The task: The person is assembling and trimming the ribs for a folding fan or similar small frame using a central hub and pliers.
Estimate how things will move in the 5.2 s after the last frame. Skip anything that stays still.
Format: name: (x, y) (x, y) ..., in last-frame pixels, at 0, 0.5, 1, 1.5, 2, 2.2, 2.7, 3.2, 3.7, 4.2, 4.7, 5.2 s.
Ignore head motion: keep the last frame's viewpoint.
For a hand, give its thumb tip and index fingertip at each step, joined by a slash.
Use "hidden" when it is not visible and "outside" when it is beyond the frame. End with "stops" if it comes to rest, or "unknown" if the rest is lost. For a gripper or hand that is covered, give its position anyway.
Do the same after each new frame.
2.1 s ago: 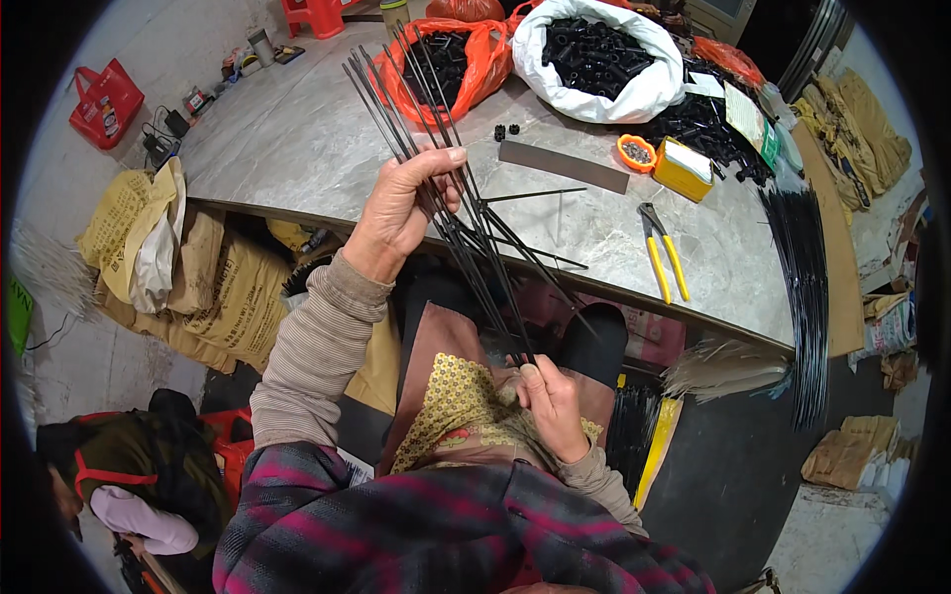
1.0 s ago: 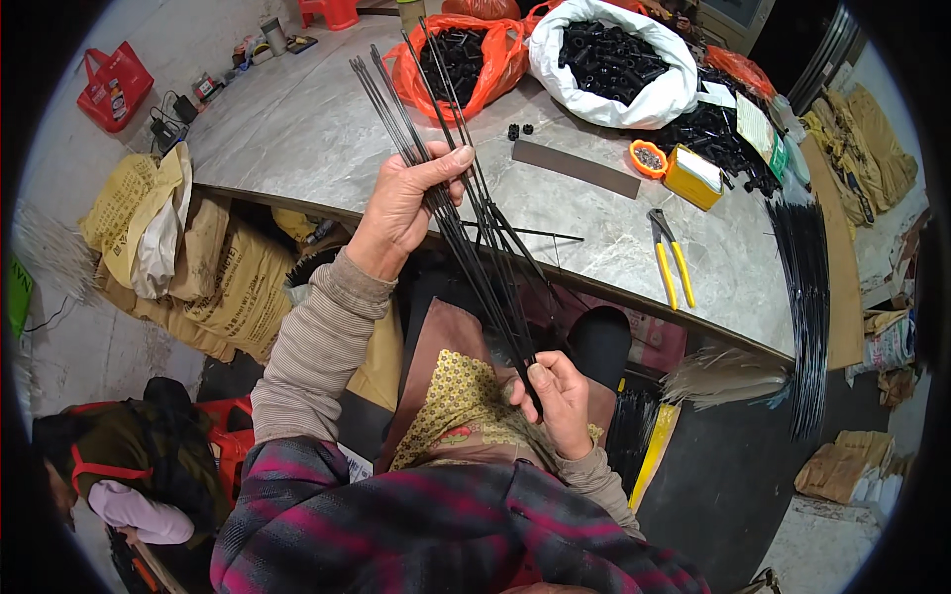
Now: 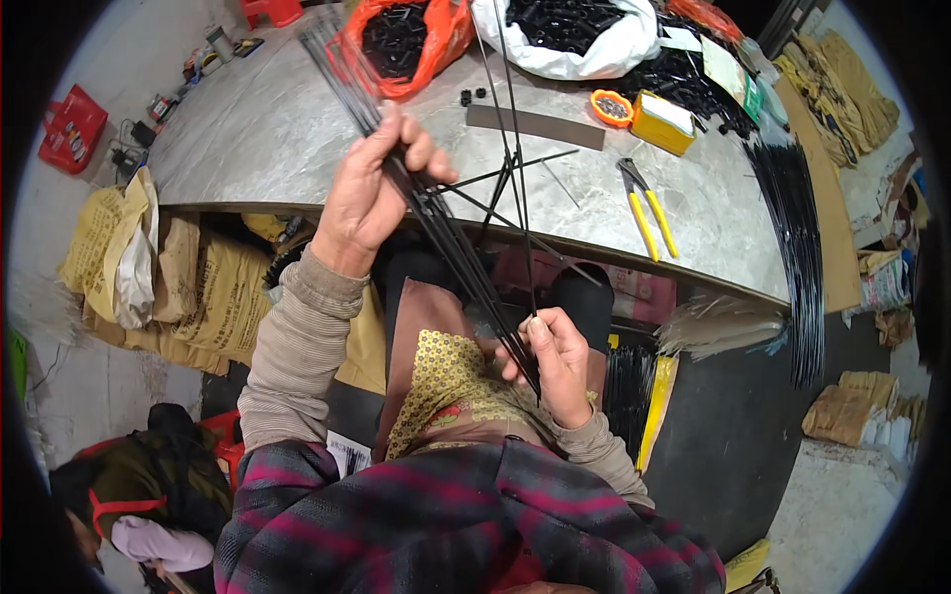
bundle of black metal ribs: (435, 220) (415, 248) (430, 247) (429, 250) (444, 261) (467, 242) (467, 216) (540, 160) (561, 159) (563, 160) (570, 183) (566, 192)
single black hinged rib: (522, 193) (706, 190) (787, 148) (763, 247) (771, 244) (764, 227) stops
left hand: (388, 106)/(403, 138) (363, 115)/(370, 134) (388, 112)/(397, 132) (389, 114)/(398, 134) (404, 114)/(398, 136) (429, 95)/(434, 121) (452, 77)/(470, 99) (496, 65)/(483, 53) (524, 221)/(537, 222) (521, 226)/(537, 239) (535, 226)/(547, 234) (550, 258)/(575, 263)
right hand: (538, 322)/(525, 328) (721, 269)/(705, 264) (803, 220)/(791, 218) (779, 326)/(769, 325) (784, 324)/(786, 320) (736, 287)/(739, 274) (500, 245)/(456, 253) (550, 134)/(508, 126) (579, 143)/(544, 126) (567, 169)/(539, 147) (584, 169)/(551, 161) (577, 179)/(544, 152)

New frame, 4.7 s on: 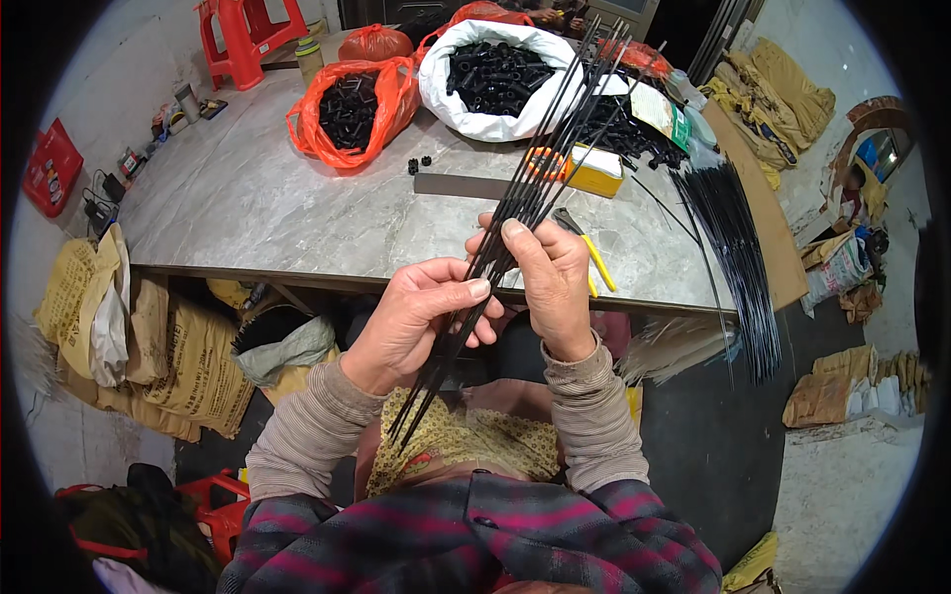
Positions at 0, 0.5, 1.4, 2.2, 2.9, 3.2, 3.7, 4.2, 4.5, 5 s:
bundle of black metal ribs: (502, 238) (498, 246) (492, 240) (487, 280) (479, 284) (464, 283) (465, 283) (472, 242) (467, 237) (469, 234)
left hand: (476, 278)/(488, 283) (489, 303)/(512, 305) (483, 333)/(494, 329) (475, 329)/(480, 331) (466, 339)/(475, 340) (466, 325)/(473, 329) (453, 332)/(455, 321) (476, 219)/(491, 201) (474, 187)/(490, 178) (484, 185)/(499, 181)
right hand: (512, 225)/(486, 221) (506, 234)/(478, 214) (562, 211)/(458, 223) (529, 146)/(486, 162) (515, 235)/(498, 212) (469, 277)/(461, 255) (450, 290)/(452, 284) stops

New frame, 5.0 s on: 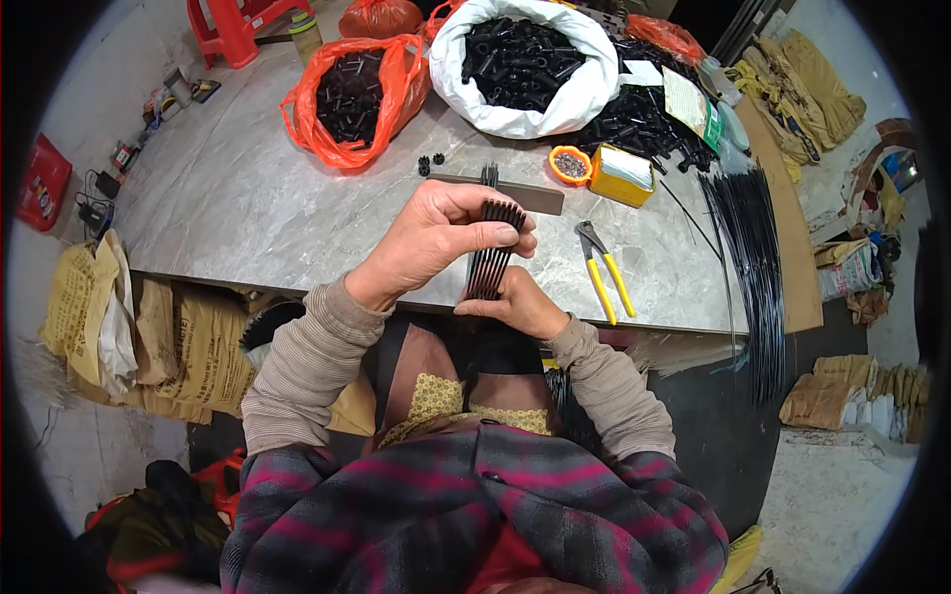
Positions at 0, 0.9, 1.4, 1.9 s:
bundle of black metal ribs: (487, 267) (506, 240) (492, 265) (492, 262)
left hand: (510, 233)/(526, 225) (485, 272)/(500, 272) (480, 258)/(482, 267) (474, 249)/(473, 264)
right hand: (463, 311)/(468, 302) (498, 248)/(496, 238) (479, 220)/(493, 226) (492, 217)/(493, 219)

